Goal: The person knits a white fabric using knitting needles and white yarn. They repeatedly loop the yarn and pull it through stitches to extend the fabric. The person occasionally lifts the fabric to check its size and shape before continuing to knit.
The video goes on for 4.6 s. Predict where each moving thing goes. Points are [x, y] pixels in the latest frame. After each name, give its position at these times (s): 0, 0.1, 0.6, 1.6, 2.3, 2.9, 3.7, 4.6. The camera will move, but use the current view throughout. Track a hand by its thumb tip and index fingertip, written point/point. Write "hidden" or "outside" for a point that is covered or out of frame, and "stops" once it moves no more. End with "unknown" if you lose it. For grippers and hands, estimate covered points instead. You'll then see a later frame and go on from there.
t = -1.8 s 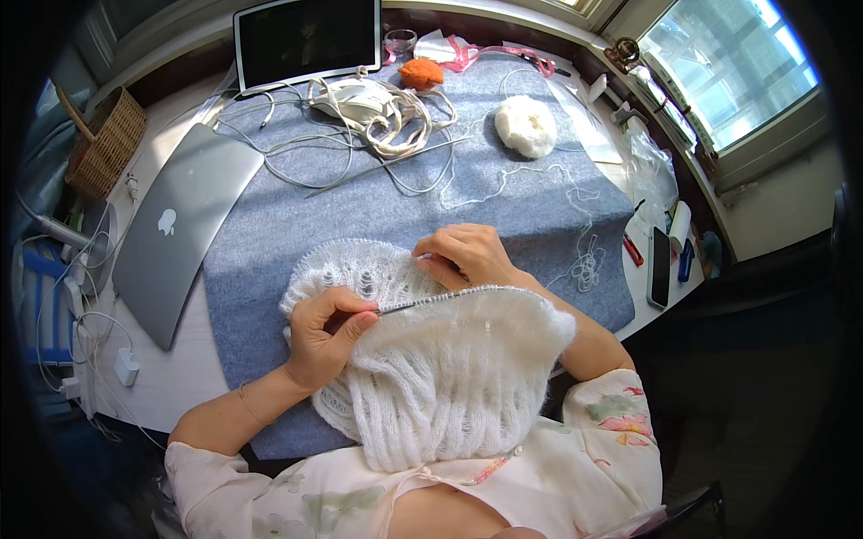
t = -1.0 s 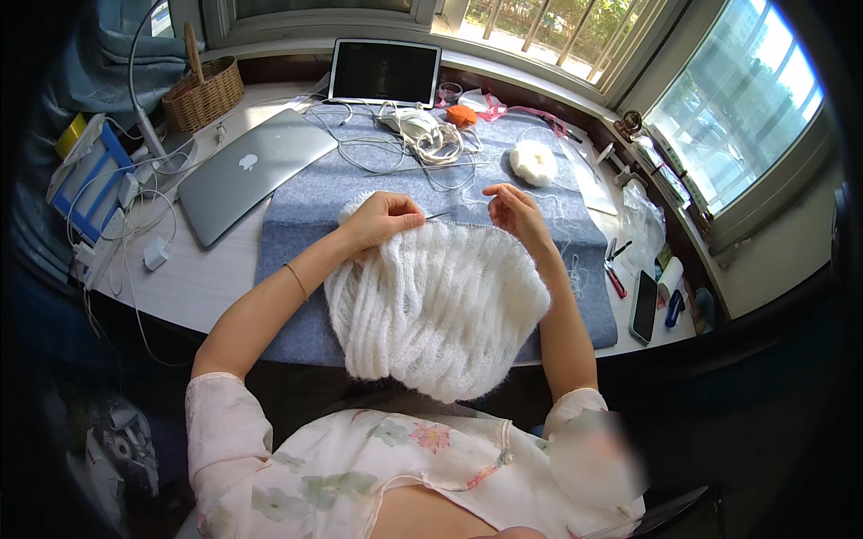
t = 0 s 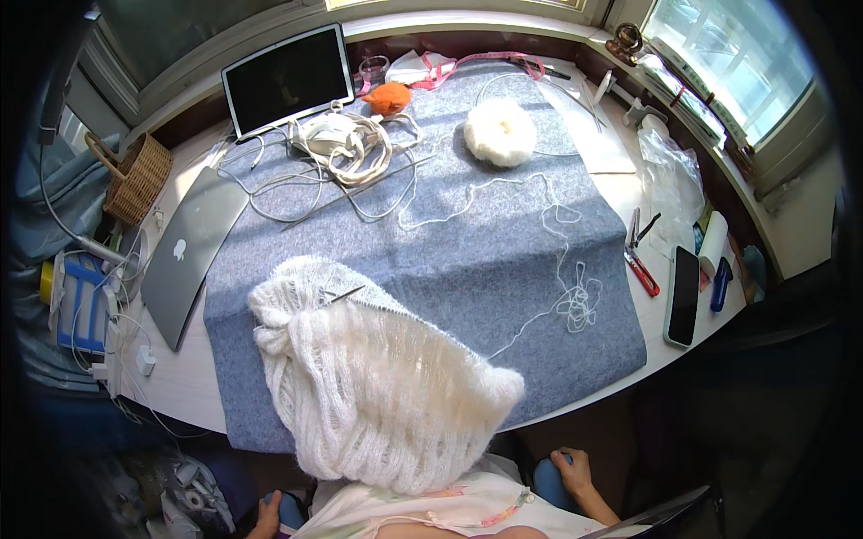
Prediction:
left hand: [278, 492]/[276, 495] [286, 491]/[277, 498] [278, 472]/[280, 471] [252, 442]/[257, 455] [243, 404]/[254, 419] [234, 433]/[251, 440] [266, 460]/[251, 440] [222, 399]/[223, 394]
right hand: [554, 450]/[555, 448] [558, 451]/[559, 454] [579, 447]/[570, 468] [566, 449]/[552, 468] [540, 448]/[534, 451] [536, 446]/[528, 442] [517, 458]/[562, 423] [537, 436]/[543, 388]

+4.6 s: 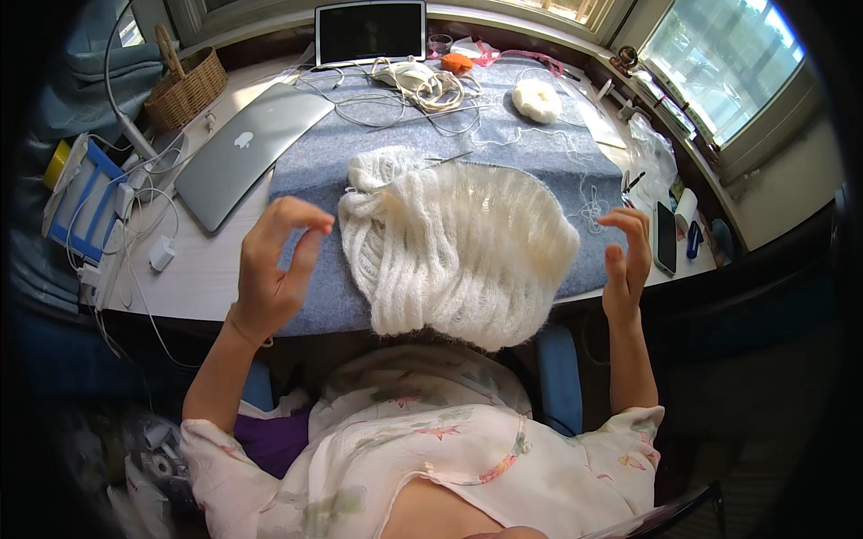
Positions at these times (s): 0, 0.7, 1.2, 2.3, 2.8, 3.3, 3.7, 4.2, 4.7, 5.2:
white knitted fabric on circular needles: [456, 249] [462, 288] [437, 360] [427, 360] [419, 365] [445, 358] [444, 370] [451, 362] [442, 368] [443, 370]
left hand: [316, 236]/[324, 226] [446, 215]/[446, 170] [382, 396]/[389, 377] [359, 363]/[374, 347] [368, 355]/[386, 340] [409, 376]/[423, 352] [418, 381]/[426, 366] [438, 395]/[425, 342] [402, 405]/[372, 385] [418, 394]/[414, 378]
right hand: [609, 250]/[600, 231] [519, 252]/[519, 262] [513, 331]/[489, 308] [468, 256]/[451, 306] [445, 304]/[422, 329] [453, 393]/[476, 378] [448, 391]/[463, 368] [471, 380]/[474, 365] [463, 411]/[459, 393] [451, 397]/[454, 372]

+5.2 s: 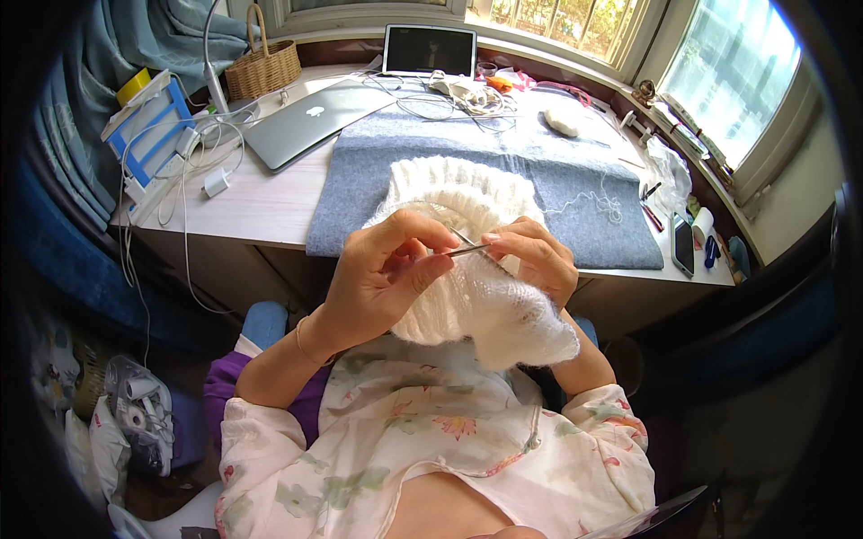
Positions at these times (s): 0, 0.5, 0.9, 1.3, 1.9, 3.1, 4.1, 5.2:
left hand: [449, 266]/[448, 242] [442, 258]/[453, 241] [453, 272]/[462, 259] [461, 276]/[472, 262] [452, 267]/[464, 252] [464, 275]/[479, 261] [454, 261]/[468, 245] [445, 250]/[460, 243]
right hand: [479, 283]/[486, 244] [500, 280]/[519, 263] [478, 295]/[493, 249] [505, 310]/[508, 240] [496, 284]/[511, 259] [483, 291]/[481, 233] [500, 274]/[519, 255] [484, 287]/[490, 252]

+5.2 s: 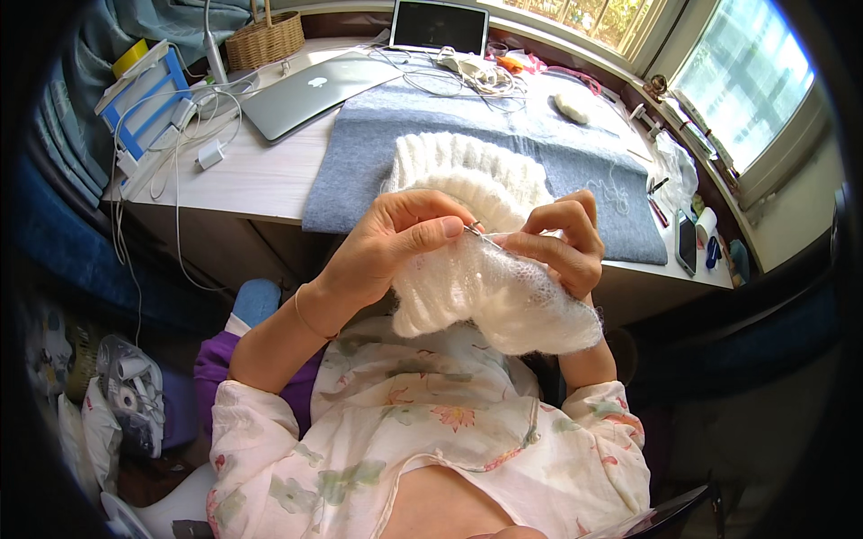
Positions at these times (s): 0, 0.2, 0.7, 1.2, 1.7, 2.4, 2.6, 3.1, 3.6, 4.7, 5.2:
left hand: [455, 231]/[470, 224] [464, 236]/[473, 230] [469, 246]/[486, 226] [470, 245]/[488, 234] [472, 253]/[488, 238] [481, 263]/[494, 251] [472, 246]/[486, 230] [463, 227]/[474, 213] [478, 251]/[486, 242] [458, 221]/[466, 206] [475, 246]/[486, 237]
right hand: [492, 272]/[502, 236] [497, 263]/[509, 228] [508, 261]/[531, 234] [498, 266]/[514, 240] [496, 266]/[494, 209] [486, 264]/[482, 225] [496, 261]/[511, 231] [503, 261]/[508, 239] [477, 266]/[482, 204] [499, 250]/[514, 232] [474, 249]/[501, 202]

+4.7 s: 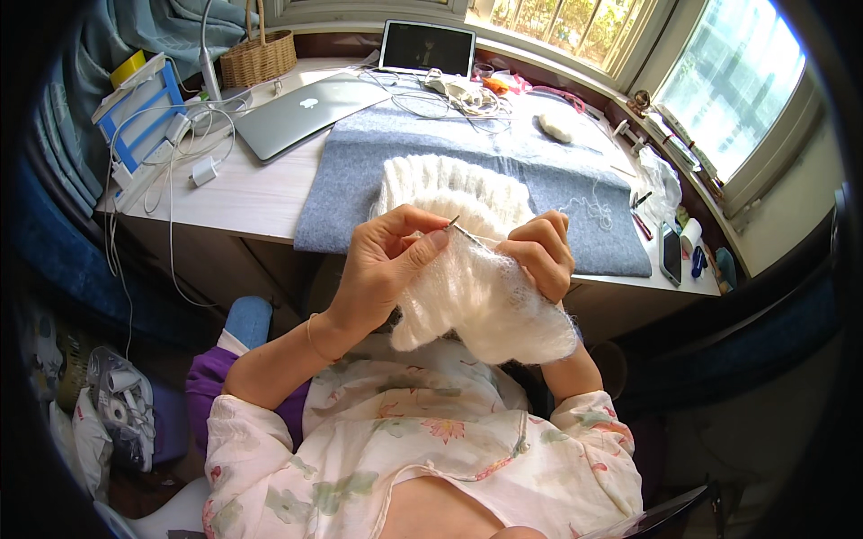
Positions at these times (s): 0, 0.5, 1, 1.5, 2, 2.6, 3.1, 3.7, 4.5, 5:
left hand: [444, 241]/[451, 226] [461, 264]/[471, 255] [449, 247]/[457, 235] [460, 266]/[473, 257] [447, 244]/[456, 231] [449, 246]/[455, 223] [453, 248]/[463, 233] [458, 257]/[468, 248] [446, 247]/[458, 235] [462, 274]/[490, 251]
right hand: [483, 267]/[497, 250] [460, 267]/[485, 222] [484, 279]/[491, 237] [476, 270]/[495, 248] [482, 270]/[502, 249] [478, 274]/[492, 242] [491, 267]/[511, 251] [469, 273]/[487, 238] [471, 275]/[482, 241] [466, 293]/[480, 266]

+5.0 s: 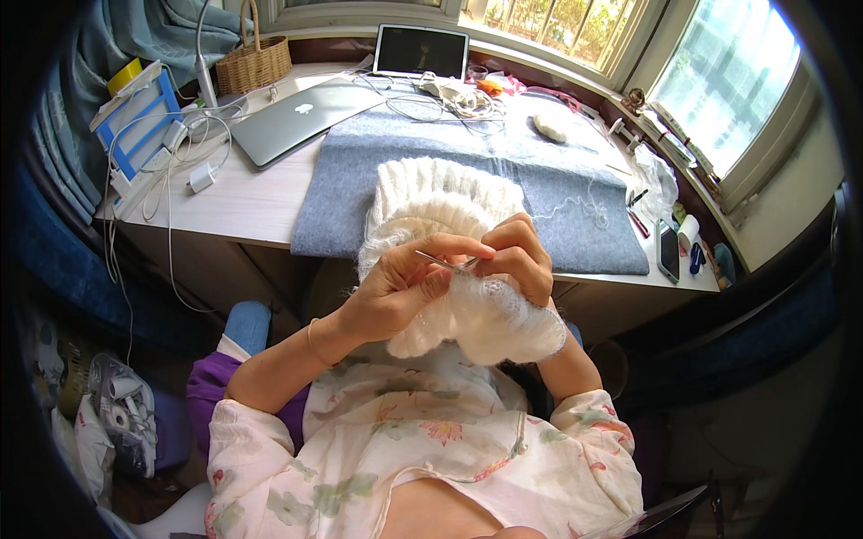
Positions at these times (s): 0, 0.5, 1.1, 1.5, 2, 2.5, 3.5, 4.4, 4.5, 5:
white knitted fabric on circular needles: [458, 269] [459, 267] [458, 268] [500, 213] [502, 209] [511, 196] [493, 84] [468, 190] [465, 203] [483, 132]
left hand: [456, 275]/[483, 252] [446, 260]/[460, 240] [432, 227]/[434, 221] [532, 83]/[512, 84] [526, 87]/[517, 75] [519, 69]/[491, 112] outside [462, 72]/[423, 69] [469, 90]/[430, 85] [391, 4]/[345, 42]
right hand: [461, 294]/[474, 267] [473, 279]/[488, 256] [491, 229]/[466, 221] [519, 87]/[520, 81] [541, 90]/[546, 96] [597, 82]/[597, 85] [677, 30]/[677, 34] [554, 84]/[572, 93] [525, 92]/[547, 99] [594, 39]/[598, 50]

